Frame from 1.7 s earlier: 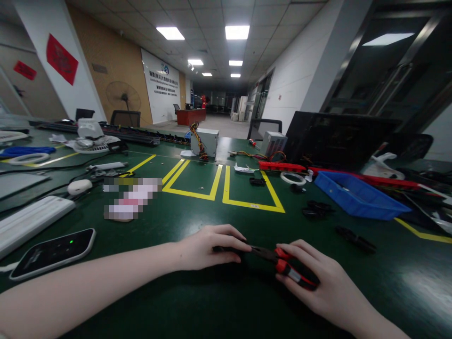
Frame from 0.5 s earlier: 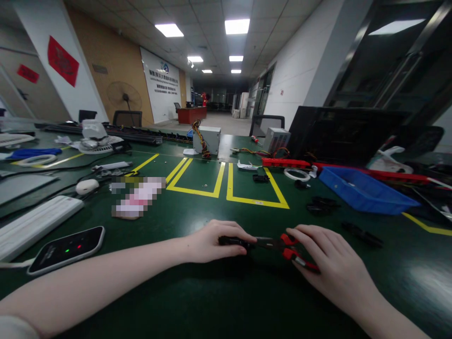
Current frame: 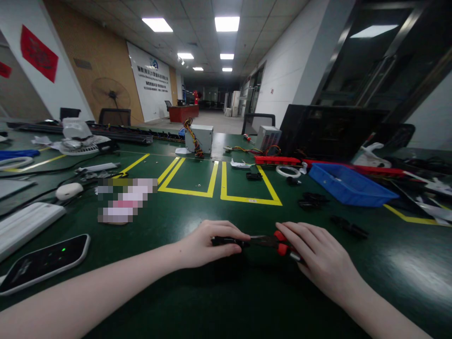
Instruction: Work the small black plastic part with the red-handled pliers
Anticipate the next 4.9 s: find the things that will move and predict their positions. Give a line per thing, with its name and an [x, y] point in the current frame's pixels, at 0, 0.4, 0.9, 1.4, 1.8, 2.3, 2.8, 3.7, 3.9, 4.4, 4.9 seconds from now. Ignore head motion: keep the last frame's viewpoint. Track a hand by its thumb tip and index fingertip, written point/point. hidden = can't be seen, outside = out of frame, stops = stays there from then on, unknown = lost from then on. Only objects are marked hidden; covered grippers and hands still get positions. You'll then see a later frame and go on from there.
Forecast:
red-handled pliers: [280, 244] [278, 249] [278, 249] [277, 249] [277, 250] [279, 249] [279, 249] [276, 252] stops
small black plastic part: [229, 242] [228, 239] [228, 239] [228, 238] [229, 240] [227, 239] [229, 240] [234, 242] [234, 245] [236, 252] [238, 257]
left hand: [240, 250]/[254, 238] [239, 248]/[251, 232] [239, 251]/[247, 233] [239, 248]/[246, 234] [239, 254]/[246, 236] [239, 251]/[246, 235] [236, 248]/[248, 239] [234, 249]/[242, 248] [235, 255]/[241, 255] [238, 257]/[240, 260] [236, 254]/[241, 254]
right hand: [300, 245]/[278, 225] [290, 251]/[271, 229] [283, 255]/[272, 231] [282, 254]/[269, 231] [281, 255]/[270, 232] [283, 252]/[273, 229] [284, 253]/[274, 232] [279, 260]/[273, 238] [277, 264]/[271, 241] stops

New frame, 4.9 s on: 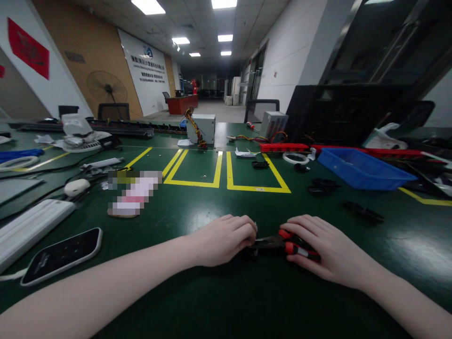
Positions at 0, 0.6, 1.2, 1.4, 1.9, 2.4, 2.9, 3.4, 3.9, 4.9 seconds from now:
small black plastic part: [250, 246] [251, 235] [244, 237] [242, 233] [240, 234] [239, 230] [238, 228] [239, 229] [237, 226] [238, 232]
left hand: [248, 243]/[253, 243] [248, 241]/[252, 240] [250, 250]/[249, 238] [253, 253]/[250, 225] [254, 258]/[256, 219] [254, 251]/[256, 216] [250, 242]/[262, 224] [251, 244]/[266, 223] [251, 242]/[255, 223] [249, 250]/[248, 235]
right hand: [290, 252]/[280, 230] [287, 248]/[279, 226] [292, 247]/[285, 224] [293, 244]/[287, 222] [292, 245]/[286, 222] [287, 248]/[281, 228] [287, 244]/[283, 225] [290, 243]/[283, 225] [291, 243]/[285, 224] [285, 248]/[281, 228]

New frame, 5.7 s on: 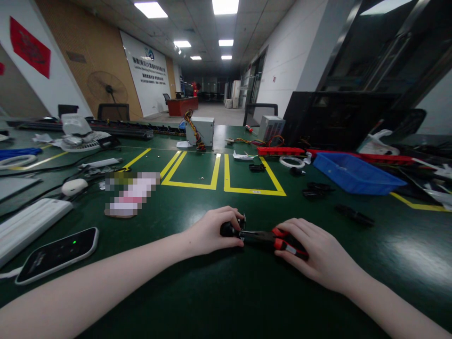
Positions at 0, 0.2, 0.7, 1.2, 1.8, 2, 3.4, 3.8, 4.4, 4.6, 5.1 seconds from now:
small black plastic part: [232, 229] [233, 229] [235, 228] [242, 233] [237, 236] [236, 234] [237, 235] [235, 237] [232, 234] [231, 235] [238, 231]
left hand: [243, 247]/[238, 232] [242, 247]/[239, 233] [239, 232]/[239, 232] [238, 231]/[240, 231] [243, 252]/[245, 233] [241, 249]/[241, 235] [243, 250]/[251, 226] [247, 259]/[253, 220] [240, 250]/[245, 223] [237, 245]/[241, 230] [238, 238]/[245, 234]

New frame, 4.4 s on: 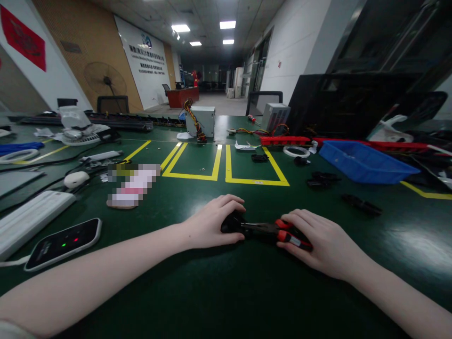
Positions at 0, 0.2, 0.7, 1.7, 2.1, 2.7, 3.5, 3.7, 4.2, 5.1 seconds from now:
left hand: [241, 239]/[247, 213] [238, 234]/[243, 220] [240, 228]/[246, 224] [244, 228]/[248, 222] [247, 236]/[248, 222] [246, 224]/[246, 222] [244, 224]/[246, 223] [245, 226]/[246, 224] [246, 240]/[246, 225] [246, 240]/[247, 227]

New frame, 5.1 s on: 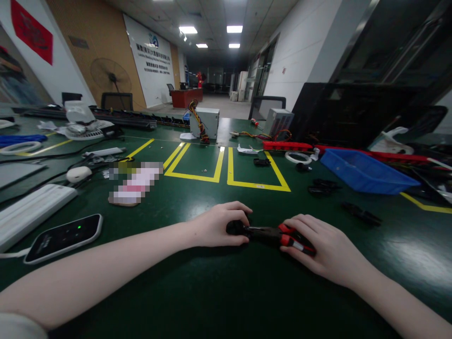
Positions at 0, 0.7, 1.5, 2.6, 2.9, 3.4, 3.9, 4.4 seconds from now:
red-handled pliers: [284, 235] [285, 236] [289, 231] [306, 219] [303, 223] [298, 228] [292, 229] [290, 232]
left hand: [247, 243]/[248, 231] [247, 243]/[249, 233] [243, 227]/[247, 227] [261, 231]/[258, 230] [256, 226]/[258, 228] [261, 223]/[256, 213] [256, 222]/[252, 214] [250, 220]/[254, 210]
right hand: [285, 245]/[283, 227] [285, 246]/[282, 228] [289, 241]/[285, 225] [304, 229]/[306, 212] [300, 233]/[301, 213] [294, 237]/[295, 216] [292, 238]/[290, 217] [288, 241]/[285, 222]

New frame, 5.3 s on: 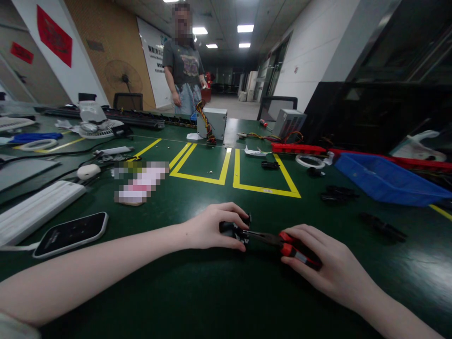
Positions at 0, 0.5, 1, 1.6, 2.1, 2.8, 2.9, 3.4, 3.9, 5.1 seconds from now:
left hand: [244, 251]/[249, 233] [245, 253]/[247, 237] [246, 255]/[247, 237] [247, 258]/[248, 237] [248, 260]/[249, 238] [249, 262]/[258, 225] [248, 264]/[256, 227] [251, 265]/[240, 230] [243, 254]/[249, 233] [246, 253]/[247, 232]

